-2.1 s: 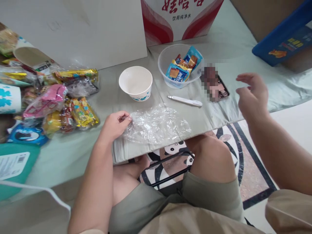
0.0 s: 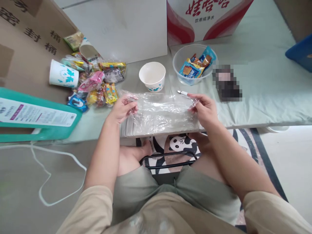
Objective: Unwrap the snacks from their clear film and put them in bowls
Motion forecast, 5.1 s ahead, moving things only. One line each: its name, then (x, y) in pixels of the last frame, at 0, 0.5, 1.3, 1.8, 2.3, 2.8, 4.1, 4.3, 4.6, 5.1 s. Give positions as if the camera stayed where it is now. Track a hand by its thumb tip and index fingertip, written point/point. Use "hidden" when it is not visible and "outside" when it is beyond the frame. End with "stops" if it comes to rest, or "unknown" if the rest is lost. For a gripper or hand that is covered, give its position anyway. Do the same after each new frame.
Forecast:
clear plastic film: (161, 113) (164, 112) (162, 112) (158, 123) (163, 104) (164, 108) (162, 106) (162, 107) (160, 112) (166, 106)
left hand: (140, 106)/(137, 102) (136, 97)/(135, 100) (141, 104)/(139, 94) (147, 115)/(150, 105) (162, 104)/(162, 102) (154, 102)/(155, 105) (158, 104)/(157, 101) (154, 104)/(153, 102) (149, 100)/(151, 106) (167, 108)/(165, 103)
right hand: (191, 102)/(190, 100) (198, 101)/(194, 106) (221, 94)/(229, 86) (164, 121)/(163, 110) (168, 104)/(170, 102) (177, 106)/(173, 111) (167, 108)/(172, 108) (173, 105)/(174, 103) (174, 106)/(171, 108) (167, 109)/(170, 110)

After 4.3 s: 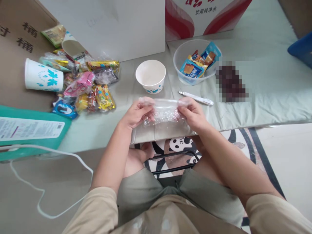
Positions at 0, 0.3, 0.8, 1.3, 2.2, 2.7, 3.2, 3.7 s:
clear plastic film: (164, 111) (163, 116) (171, 110) (166, 111) (167, 110) (166, 111) (166, 111) (166, 113)
left hand: (156, 109)/(154, 105) (150, 104)/(152, 111) (172, 113)/(167, 107) (163, 109)/(159, 111) (162, 109)/(159, 112) (162, 110)/(159, 112) (164, 110)/(160, 113) (166, 111)/(160, 113)
right hand: (177, 109)/(177, 107) (178, 109)/(175, 112) (172, 115)/(175, 115) (211, 86)/(233, 63) (216, 83)/(233, 61) (217, 89)/(237, 64) (219, 88)/(237, 69) (205, 98)/(204, 90)

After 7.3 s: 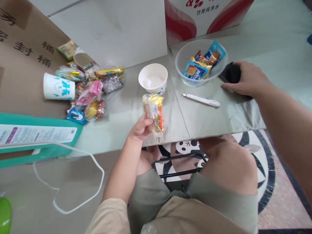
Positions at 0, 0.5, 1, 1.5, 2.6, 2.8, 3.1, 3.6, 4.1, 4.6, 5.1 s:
clear plastic film: (154, 113) (151, 111) (154, 107) (153, 108) (156, 107) (140, 108) (124, 111) (156, 117) (157, 123) (153, 116) (155, 119)
bunch of yellow snack bars: (155, 114) (152, 112) (154, 109) (153, 111) (153, 111) (140, 113) (126, 116) (156, 121) (160, 125) (161, 123) (161, 123)
white utility knife: (202, 100) (202, 100) (202, 100) (180, 114) (165, 117) (162, 124) (167, 127) (191, 102) (201, 101) stops
left hand: (154, 120)/(160, 112) (152, 117)/(157, 113) (153, 113)/(157, 106) (153, 108)/(148, 98) (160, 118)/(152, 110) (149, 116)/(134, 110) (132, 113)/(112, 111) (153, 123)/(143, 113) (141, 117)/(142, 116) (139, 120)/(134, 111) (142, 130)/(138, 130)
right hand: (222, 84)/(233, 63) (223, 83)/(237, 63) (225, 90)/(227, 82) (178, 114)/(176, 114) (162, 118)/(166, 130) (160, 126)/(164, 135) (166, 129)/(170, 138) (197, 108)/(192, 101) (172, 118)/(164, 111) (179, 116)/(178, 105) (171, 137)/(170, 138)

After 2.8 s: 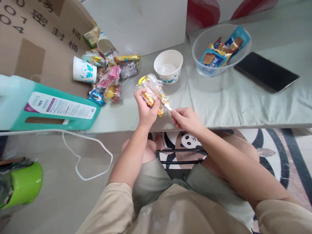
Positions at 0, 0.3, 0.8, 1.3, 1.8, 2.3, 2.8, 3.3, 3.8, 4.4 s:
clear plastic film: (152, 91) (138, 92) (165, 102) (166, 108) (163, 101) (165, 103) (163, 105) (154, 94) (165, 91) (165, 104)
bunch of yellow snack bars: (152, 95) (139, 96) (165, 106) (169, 110) (170, 107) (170, 107) (165, 107) (168, 101) (175, 97) (177, 99)
white utility knife: (171, 110) (175, 113) (202, 92) (213, 92) stops
left hand: (159, 100)/(147, 93) (144, 95)/(127, 91) (162, 108)/(154, 97) (151, 102)/(152, 101) (150, 104)/(146, 94) (151, 114)/(148, 113) (155, 112)/(151, 117) (150, 99)/(155, 99) (167, 98)/(163, 80) (163, 104)/(161, 89)
right hand: (169, 111)/(172, 120) (174, 114)/(177, 123) (207, 97)/(203, 91) (181, 104)/(174, 98) (189, 101)/(188, 91) (178, 120)/(177, 121) (165, 109)/(165, 105) (166, 114)/(167, 89) (165, 102)/(177, 78) (171, 97)/(176, 92)

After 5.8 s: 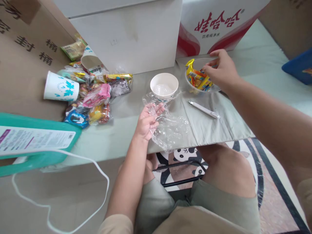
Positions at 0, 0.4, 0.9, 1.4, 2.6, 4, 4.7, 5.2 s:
clear plastic film: (167, 125) (169, 126) (168, 126) (160, 127) (177, 126) (177, 151) (176, 111) (177, 122)
left hand: (157, 122)/(153, 107) (158, 122)/(154, 108) (157, 123)/(153, 107) (148, 127)/(153, 112) (156, 120)/(151, 115) (165, 127)/(161, 110) (172, 125)/(172, 116) (167, 125)/(166, 128)
right hand: (203, 69)/(207, 57) (190, 66)/(190, 56) (201, 85)/(200, 74) (176, 124)/(176, 115) (204, 108)/(204, 110) (176, 137)/(179, 137) (185, 120)/(184, 119) (188, 120)/(188, 123)

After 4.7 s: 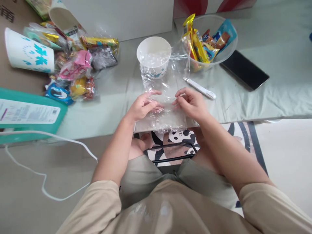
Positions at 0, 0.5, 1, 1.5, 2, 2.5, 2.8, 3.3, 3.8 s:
clear plastic film: (164, 88) (164, 101) (164, 100) (159, 102) (167, 98) (164, 100) (163, 103) (165, 103) (160, 108)
left hand: (159, 104)/(161, 94) (153, 104)/(152, 106) (144, 86)/(150, 96) (148, 93)/(140, 90) (155, 99)/(143, 79) (159, 108)/(158, 97) (155, 103)/(153, 102) (159, 114)/(151, 106) (165, 107)/(162, 101)
right hand: (174, 98)/(173, 98) (177, 99)/(177, 103) (178, 104)/(173, 95) (180, 103)/(179, 89) (176, 97)/(190, 74) (172, 108)/(169, 90) (175, 103)/(173, 102) (172, 101)/(173, 92) (168, 113)/(159, 114)

